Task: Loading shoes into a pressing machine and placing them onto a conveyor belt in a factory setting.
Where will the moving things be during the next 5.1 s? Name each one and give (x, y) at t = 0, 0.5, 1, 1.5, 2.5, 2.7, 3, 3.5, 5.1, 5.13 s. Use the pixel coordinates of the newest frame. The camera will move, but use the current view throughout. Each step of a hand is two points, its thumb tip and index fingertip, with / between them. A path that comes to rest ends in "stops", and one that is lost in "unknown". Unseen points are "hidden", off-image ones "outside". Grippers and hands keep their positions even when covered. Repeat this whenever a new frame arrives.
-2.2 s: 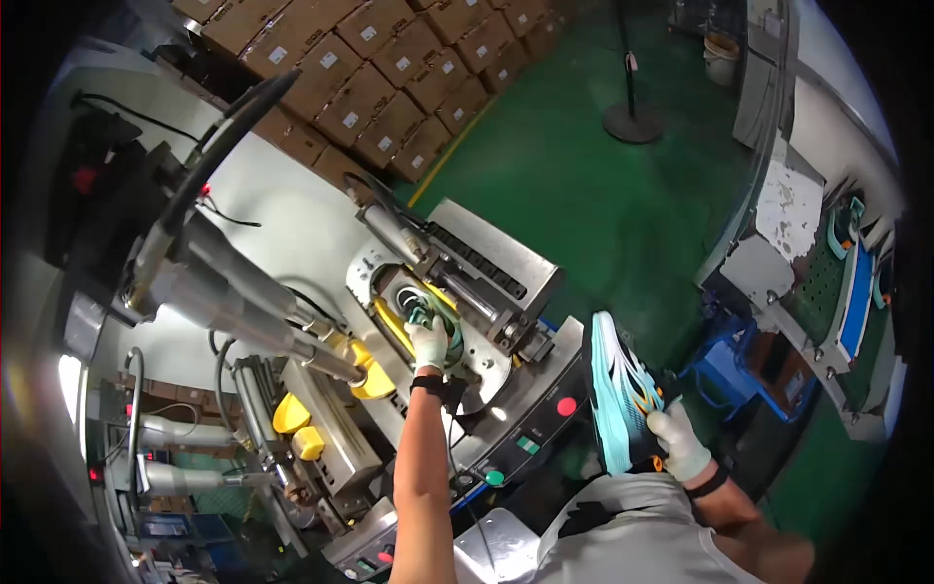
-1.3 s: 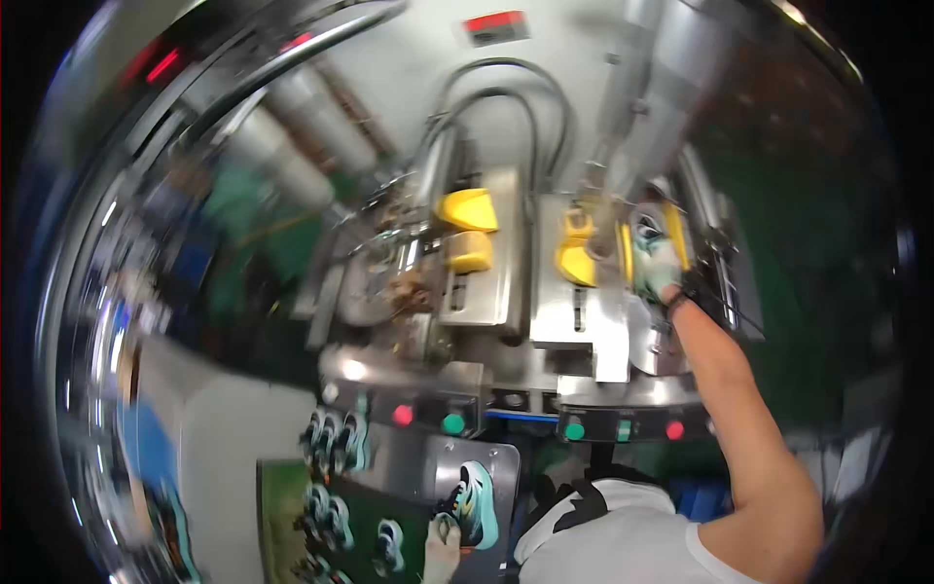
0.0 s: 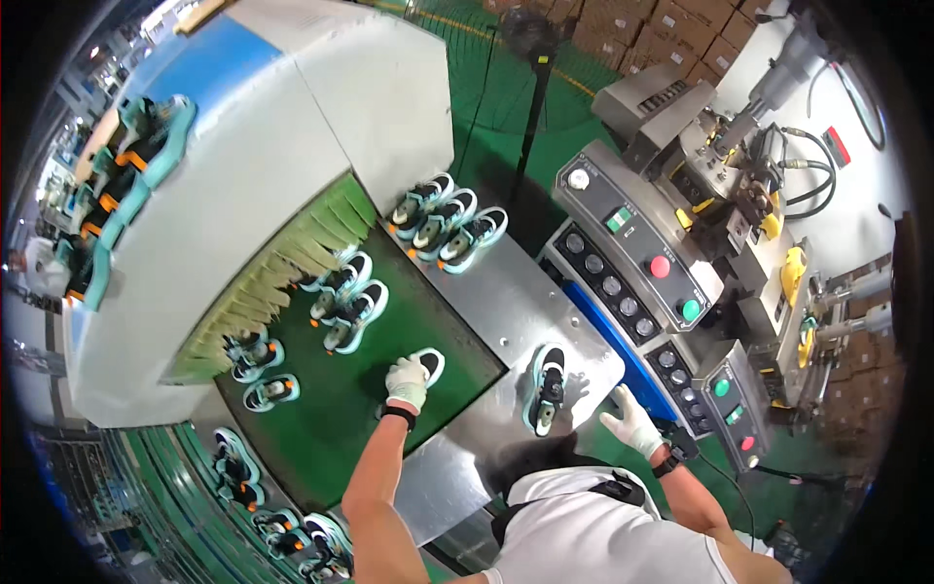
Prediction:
teal and black sneaker: (546, 388) (546, 388) (546, 388) (546, 388) (546, 388) (546, 388) (546, 388) (546, 388) (681, 561) (676, 581)
teal and black sneaker: (417, 375) (630, 375) (806, 334) (809, 311) (814, 282) (780, 211) (710, 173) (699, 174) hidden hidden
teal and black sneaker: hidden hidden (787, 178) (787, 178) (734, 174) (719, 191) (579, 298) (499, 391) (695, 533) (693, 552)
left hand: (426, 372)/(420, 361) (612, 369)/(606, 323) (729, 242)/(724, 206) (718, 166)/(703, 134) (696, 164)/(687, 171) (653, 199)/(641, 194) (534, 323)/(521, 309) (512, 421)/(483, 406) (668, 535)/(682, 516) (672, 551)/(685, 534)
right hand: (608, 417)/(624, 386) (646, 373)/(613, 371) (787, 374)/(771, 332) (796, 342)/(775, 308) (794, 317)/(778, 298) (764, 224)/(749, 212) (701, 172)/(701, 173) (683, 157)/(683, 164) (680, 574)/(680, 567) outside

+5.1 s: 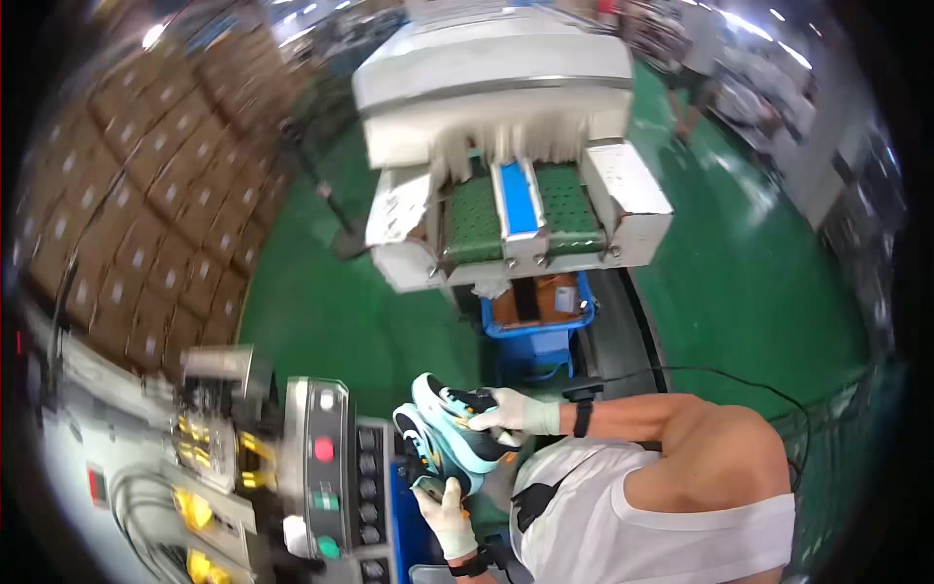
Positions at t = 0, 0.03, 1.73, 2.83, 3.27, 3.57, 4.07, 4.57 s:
teal and black sneaker: (464, 419) (486, 384) hidden (573, 182) (573, 182) (573, 182) (573, 182) hidden
teal and black sneaker: (192, 430) (192, 430) (192, 430) (192, 430) (192, 430) (237, 446) (216, 481) outside
teal and black sneaker: (428, 450) (445, 414) hidden (479, 184) (479, 184) (479, 184) (479, 184) hidden
teal and black sneaker: outside outside outside outside (314, 440) (337, 430) (210, 425) (225, 457)
left hand: (455, 483)/(430, 473) (464, 452)/(441, 442) outside outside (227, 456)/(216, 456) (241, 443)/(227, 450) (224, 508)/(227, 505) outside
right hand: (473, 427)/(469, 414) (494, 387)/(489, 375) (462, 496)/(453, 484) outside/(341, 583) (310, 434)/(311, 438) (317, 419)/(323, 422) (226, 422)/(231, 419) (233, 447)/(226, 434)

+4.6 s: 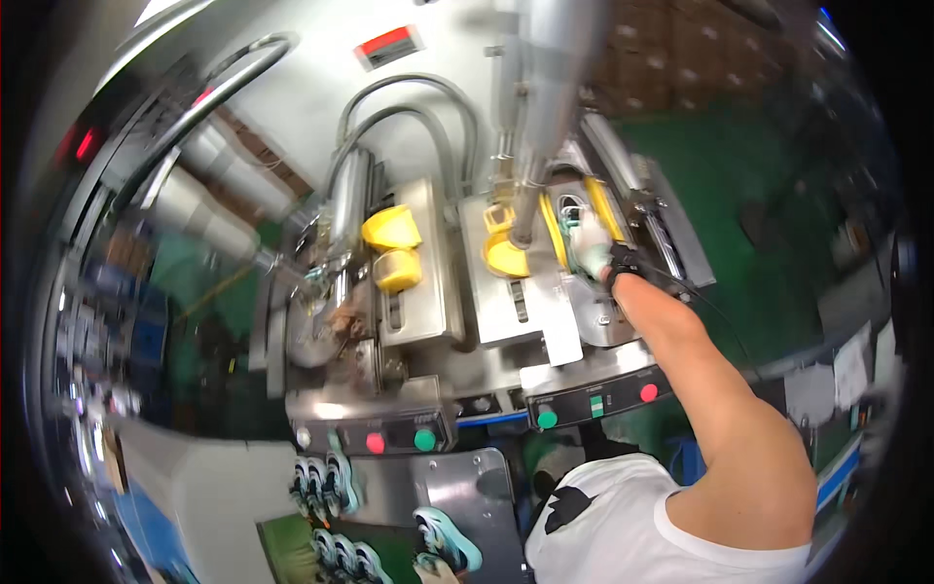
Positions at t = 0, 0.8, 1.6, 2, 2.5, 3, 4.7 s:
teal and black sneaker: (447, 540) (457, 522) stops
teal and black sneaker: hidden hidden hidden (338, 270) (338, 270) (338, 270) (422, 547)
teal and black sneaker: (578, 226) (618, 194) (618, 194) (618, 194) (618, 194) (618, 194) hidden
teal and black sneaker: (368, 564) hidden (414, 541) (428, 515) (459, 399) (475, 375) (369, 280)
left hand: (442, 555)/(428, 547) (358, 567)/(352, 555) (407, 566)/(414, 552) (396, 525)/(386, 504) (335, 371)/(314, 352) (351, 289)/(334, 278) (474, 548)/(449, 551)
right hand: (586, 220)/(594, 202) (522, 440)/(518, 422) (461, 525)/(466, 526) (454, 507)/(436, 504) (504, 413)/(455, 380) (503, 398)/(476, 357) (351, 280)/(357, 278)

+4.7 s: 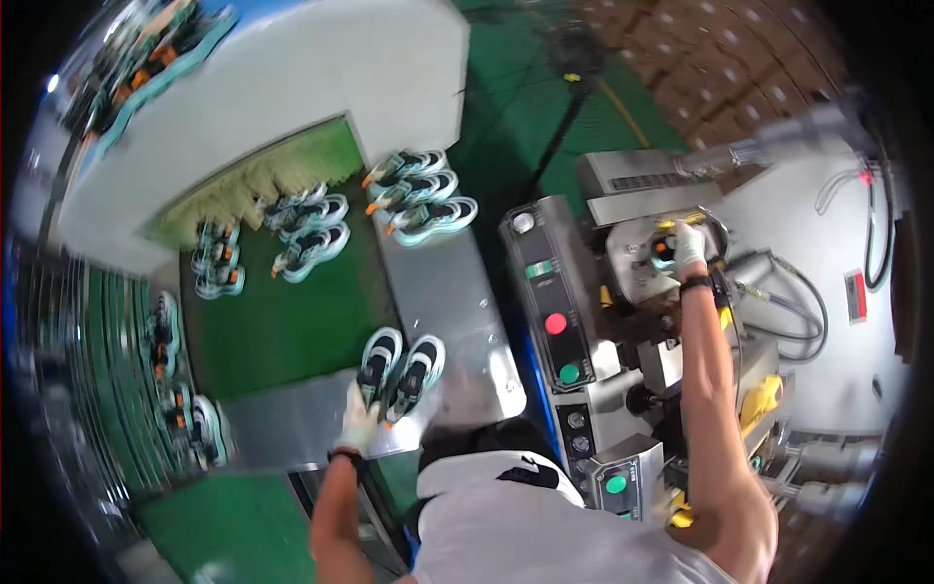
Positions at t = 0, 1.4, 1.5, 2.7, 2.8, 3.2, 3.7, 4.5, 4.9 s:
teal and black sneaker: (414, 378) (511, 579) (501, 582) outside stops
teal and black sneaker: (376, 368) (517, 558) (510, 563) outside stops
teal and black sneaker: (220, 282) (220, 282) (220, 282) (220, 282) (220, 282) (220, 282) (223, 308) (595, 557) outside
left hand: (377, 406)/(358, 378) (478, 543)/(502, 522) (475, 553)/(500, 535) (437, 434)/(445, 423) (419, 408)/(424, 397) (231, 329)/(209, 329) (217, 309)/(216, 304) (590, 532)/(631, 523) (710, 473)/(721, 448)
right hand: (671, 222)/(670, 224) (511, 583)/(525, 574) outside (489, 547)/(492, 539) (476, 542)/(477, 538) (490, 523)/(492, 521) (401, 425)/(416, 412) (561, 560)/(580, 536) outside

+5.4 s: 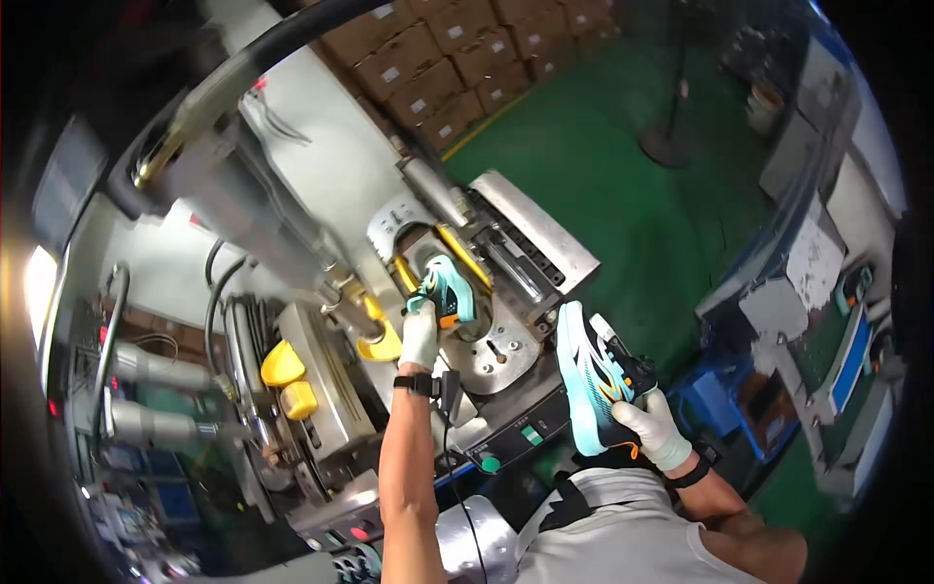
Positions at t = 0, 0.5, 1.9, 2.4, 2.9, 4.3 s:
teal and black sneaker: (445, 293) (462, 528) (478, 578) stops
teal and black sneaker: hidden hidden hidden (252, 427) (252, 427) (287, 416)
teal and black sneaker: (600, 380) (452, 266) hidden (402, 273) stops
teal and black sneaker: hidden hidden outside outside (417, 516) (383, 488)
left hand: (433, 300)/(439, 294) (466, 571)/(459, 553) outside outside (410, 547)/(396, 534) (304, 429)/(284, 424)
right hand: (615, 408)/(607, 370) (448, 269)/(459, 253) (577, 492)/(565, 461) outside (439, 517)/(421, 506) (413, 520)/(395, 469)

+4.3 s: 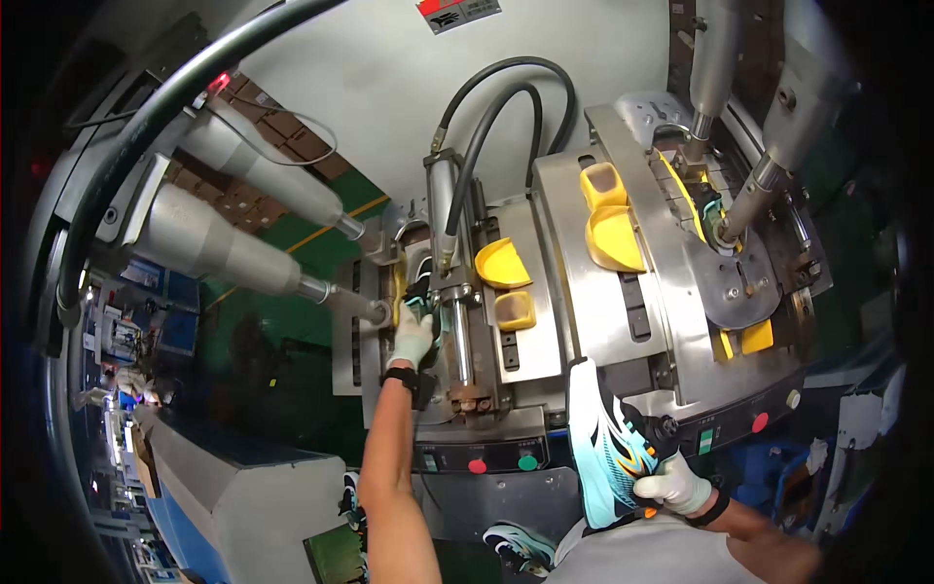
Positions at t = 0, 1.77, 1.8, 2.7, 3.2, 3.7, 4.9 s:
teal and black sneaker: (521, 549) (521, 549) (521, 549) (535, 571) (800, 554) hidden hidden
teal and black sneaker: (419, 292) outside outside outside (790, 562) hidden hidden
teal and black sneaker: (613, 442) (417, 336) (417, 336) hidden hidden hidden hidden
left hand: (428, 315)/(402, 299) (540, 565)/(519, 572) (539, 564)/(517, 569) (545, 571)/(523, 564) (747, 550)/(753, 521) unknown
right hand: (630, 490)/(617, 420) (524, 458)/(497, 439) (550, 457)/(520, 449) (558, 560)/(555, 547) (780, 548)/(783, 533) unknown

